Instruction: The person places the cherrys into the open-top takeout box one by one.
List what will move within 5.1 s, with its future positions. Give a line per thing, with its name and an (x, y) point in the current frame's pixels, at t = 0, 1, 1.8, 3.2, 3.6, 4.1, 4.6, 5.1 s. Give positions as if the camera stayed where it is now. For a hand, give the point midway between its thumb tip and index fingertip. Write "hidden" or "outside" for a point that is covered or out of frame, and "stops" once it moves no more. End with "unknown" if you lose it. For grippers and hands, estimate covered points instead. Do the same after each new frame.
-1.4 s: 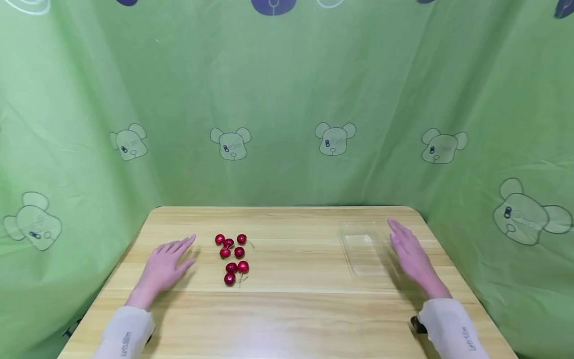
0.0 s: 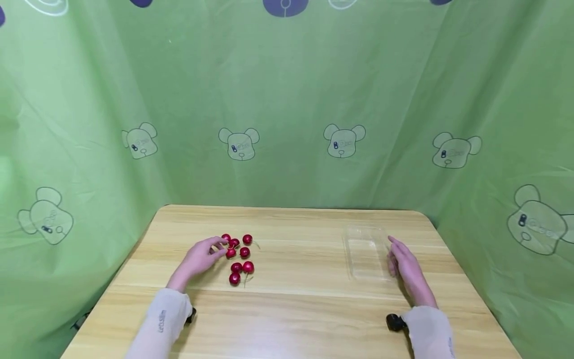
left hand: (243, 245) (244, 250) (250, 251) (253, 249) (250, 255) (249, 253) (248, 250) (251, 246)
right hand: (404, 239) (395, 241) stops

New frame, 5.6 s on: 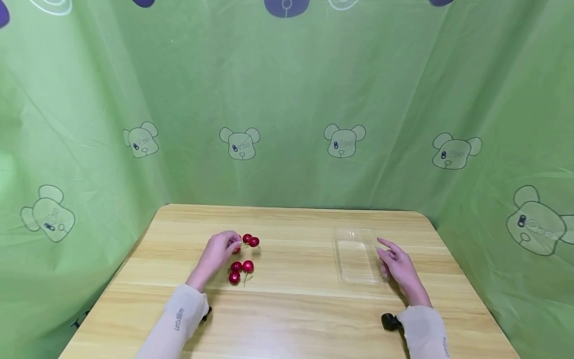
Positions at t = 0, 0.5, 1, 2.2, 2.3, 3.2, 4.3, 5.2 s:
red cherry: (254, 241) (267, 238) (285, 234) (320, 230) (321, 230) (319, 239) (319, 241) (319, 244)
clear plastic takeout box: (358, 255) (356, 256) (354, 256) (339, 257) (339, 257) (336, 258) stops
left hand: (256, 242) (269, 237) (286, 233) (322, 231) (323, 231) (326, 233) (328, 233) (323, 231)
right hand: (391, 241) (389, 242) (386, 241) (373, 242) (372, 242) (368, 243) stops

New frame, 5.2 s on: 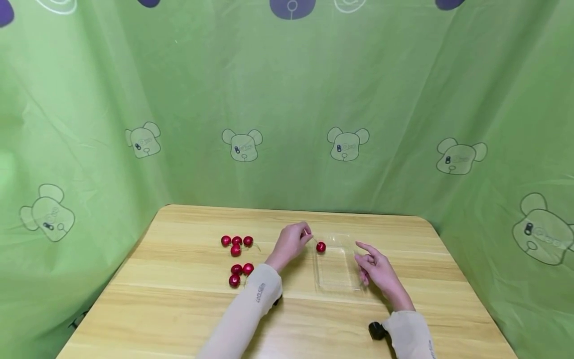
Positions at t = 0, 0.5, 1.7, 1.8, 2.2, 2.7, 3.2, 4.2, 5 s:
red cherry: (237, 240) (237, 240) (237, 240) (237, 240) (237, 240) (241, 240) (243, 241) (248, 242) (270, 242)
left hand: (325, 235) (301, 231) (256, 248) (257, 249) (257, 249) (256, 247) (257, 243) (264, 235) (284, 236)

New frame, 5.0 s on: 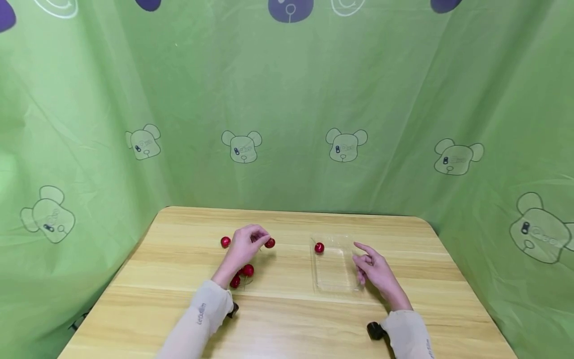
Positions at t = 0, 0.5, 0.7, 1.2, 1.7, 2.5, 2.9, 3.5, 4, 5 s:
red cherry: (270, 242) (287, 244) (296, 244) (313, 245) (319, 243) stops
left hand: (283, 236) (302, 237) (310, 238) (325, 237) (331, 236) (328, 237) (328, 236) (328, 237) (328, 237) (309, 231)

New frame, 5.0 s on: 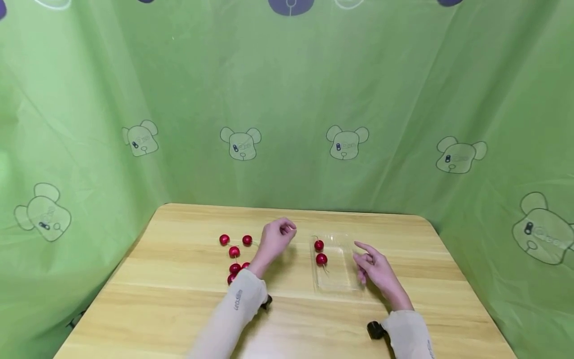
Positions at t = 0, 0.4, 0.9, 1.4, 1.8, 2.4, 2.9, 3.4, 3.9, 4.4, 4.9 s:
red cherry: (224, 239) hidden hidden hidden hidden (233, 237) (243, 236) (252, 237) (262, 237) (273, 241) (293, 244)
left hand: (308, 230) (260, 229) (247, 240) (245, 244) (244, 237) (250, 228) (258, 225) (265, 226) (274, 227) (286, 230) (305, 233)

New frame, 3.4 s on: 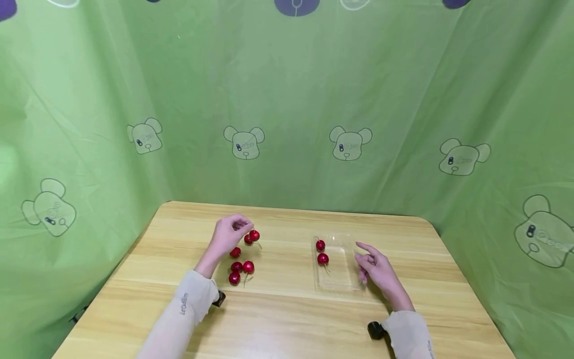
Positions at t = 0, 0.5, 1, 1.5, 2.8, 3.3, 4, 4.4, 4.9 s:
red cherry: (255, 235) (264, 236) (276, 240) (295, 243) (324, 259) (323, 261) stops
left hand: (268, 225) (276, 226) (288, 229) (307, 233) (335, 250) (334, 253) stops

